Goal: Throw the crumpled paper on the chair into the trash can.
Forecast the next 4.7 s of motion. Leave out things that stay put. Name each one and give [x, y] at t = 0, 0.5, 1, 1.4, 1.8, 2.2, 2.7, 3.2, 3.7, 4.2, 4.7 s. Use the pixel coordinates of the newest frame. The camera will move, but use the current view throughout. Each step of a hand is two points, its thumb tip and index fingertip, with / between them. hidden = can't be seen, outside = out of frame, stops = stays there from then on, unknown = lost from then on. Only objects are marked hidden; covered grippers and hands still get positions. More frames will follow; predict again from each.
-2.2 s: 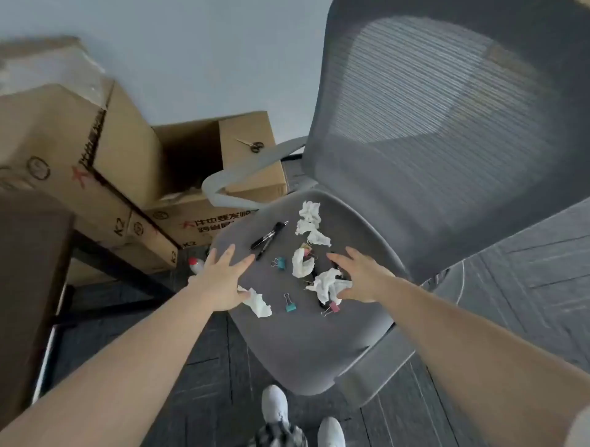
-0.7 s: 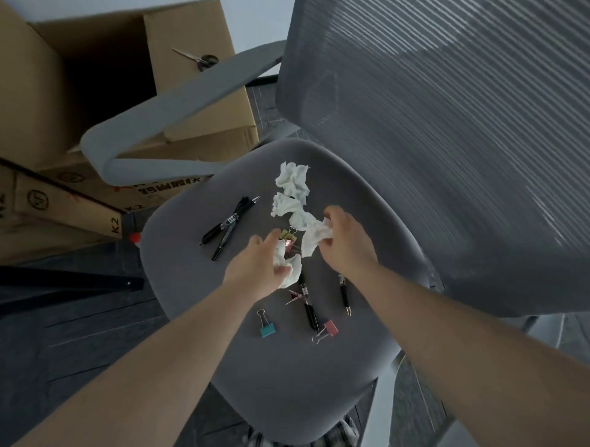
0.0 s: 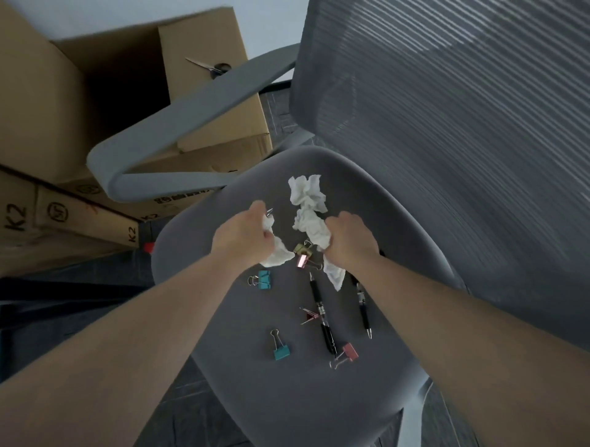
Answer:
crumpled white paper: [276, 247] [305, 209] [291, 207] [280, 221] [220, 298] outside outside outside outside outside outside
crumpled white paper: [322, 241] [342, 248] [336, 283] [331, 272] [284, 295] outside outside outside outside outside outside
left hand: [258, 227]/[259, 220] [306, 216]/[311, 193] [285, 209]/[283, 196] [267, 221]/[272, 206] [198, 305]/[204, 282] outside outside outside outside outside outside
right hand: [327, 240]/[331, 233] [347, 247]/[351, 237] [348, 287]/[330, 257] [349, 262]/[331, 242] [307, 281]/[288, 266] outside outside outside outside outside outside

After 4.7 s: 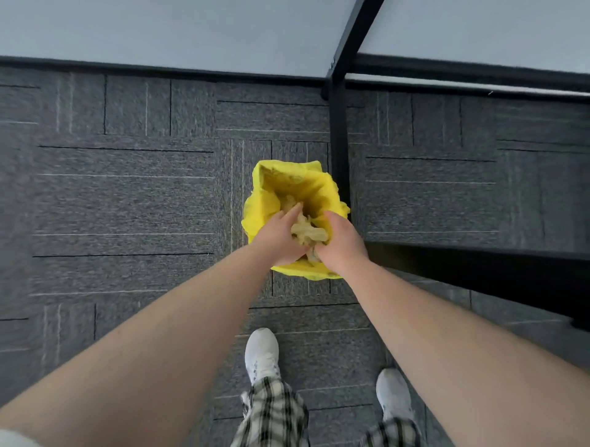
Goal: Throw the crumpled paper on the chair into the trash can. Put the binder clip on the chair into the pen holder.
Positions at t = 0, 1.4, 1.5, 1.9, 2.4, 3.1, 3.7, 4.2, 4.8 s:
left hand: [310, 245]/[298, 200] outside outside outside outside outside outside outside outside
right hand: [318, 242]/[327, 208] outside outside outside outside outside outside outside outside

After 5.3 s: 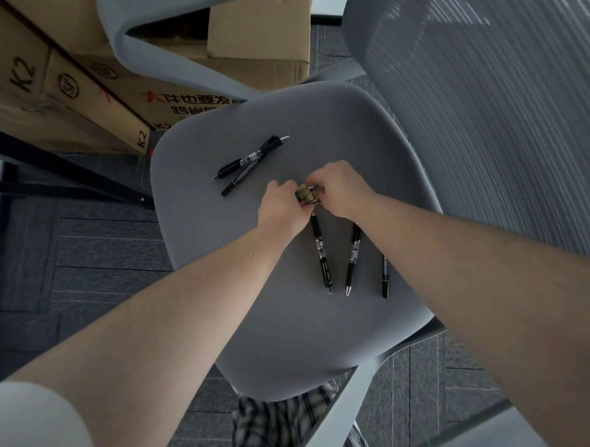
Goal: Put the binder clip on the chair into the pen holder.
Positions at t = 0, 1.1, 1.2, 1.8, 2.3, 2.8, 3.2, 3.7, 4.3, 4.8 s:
teal binder clips: [298, 196] [299, 206] [292, 205] [16, 214] hidden hidden outside outside outside hidden
pink and yellow binder clips: [309, 194] [319, 194] [318, 191] [66, 189] outside hidden outside outside outside hidden
left hand: [312, 200]/[297, 197] [294, 218]/[290, 211] [285, 218]/[284, 211] [26, 235]/[11, 220] unknown
right hand: [322, 190]/[310, 189] [340, 185]/[332, 186] [342, 183]/[332, 184] [100, 166]/[97, 179] unknown

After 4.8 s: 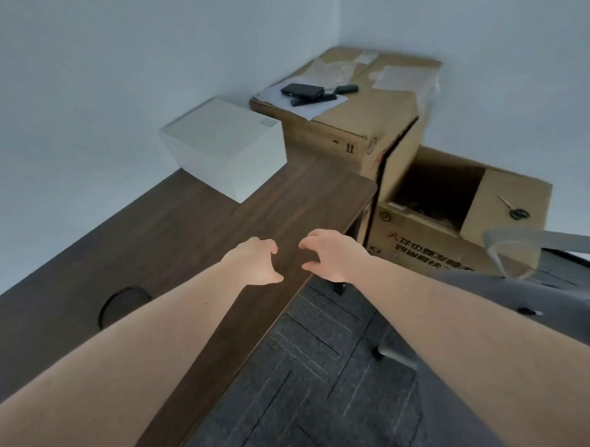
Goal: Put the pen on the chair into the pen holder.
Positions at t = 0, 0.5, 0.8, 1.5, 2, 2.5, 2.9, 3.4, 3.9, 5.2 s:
pair of black pens: [528, 312] [528, 312] [528, 312] [520, 320] [515, 337] [484, 343] [467, 315] [339, 249] [101, 266] [87, 291]
three black pens: [559, 439] [559, 439] [559, 439] [559, 439] [568, 415] [537, 394] [518, 382] [388, 274] [196, 262] [122, 279]
left hand: [282, 276]/[276, 248] [500, 346]/[487, 304] [530, 354]/[526, 325] [500, 325]/[501, 311] [496, 340]/[498, 336] [470, 347]/[471, 347] [463, 322]/[463, 328] [346, 253]/[343, 259] [117, 253]/[117, 260] [92, 281]/[93, 281]
right hand: [302, 263]/[298, 242] [534, 348]/[532, 308] outside outside [588, 417]/outside [552, 400]/[561, 404] [528, 378]/[532, 377] [384, 281]/[377, 272] [175, 270]/[164, 262] [103, 282]/[103, 272]

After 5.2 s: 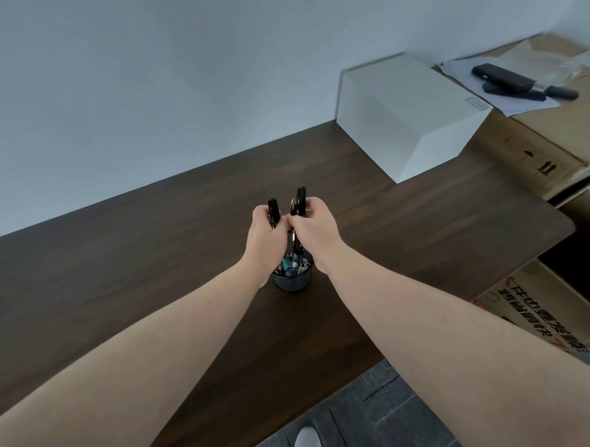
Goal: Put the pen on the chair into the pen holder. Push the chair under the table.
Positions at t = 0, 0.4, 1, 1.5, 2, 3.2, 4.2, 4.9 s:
pair of black pens: [275, 221] [285, 239] stops
three black pens: [299, 221] [304, 246] stops
left hand: [283, 213]/[279, 213] [287, 210]/[272, 193] [465, 326]/[436, 269] outside outside outside outside outside
right hand: [291, 219]/[291, 207] [304, 221]/[311, 197] [528, 375]/[536, 320] outside unknown

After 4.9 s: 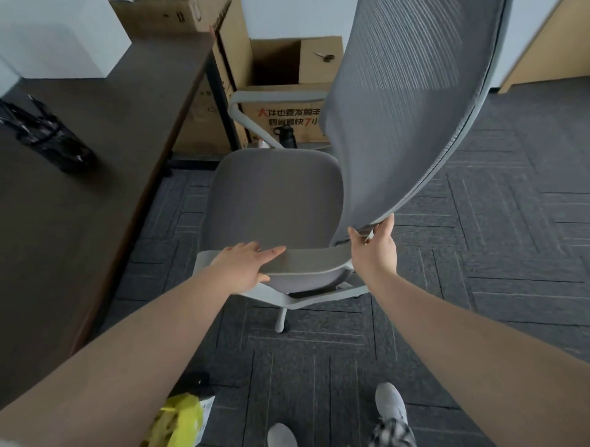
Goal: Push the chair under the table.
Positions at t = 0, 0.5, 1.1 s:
gray mesh office chair: [336, 194] [291, 195] [282, 196]
left hand: [271, 272]/[285, 240] [210, 276]/[226, 244] [188, 275]/[205, 243]
right hand: [353, 227]/[382, 210] [289, 231]/[323, 211] [268, 236]/[305, 218]

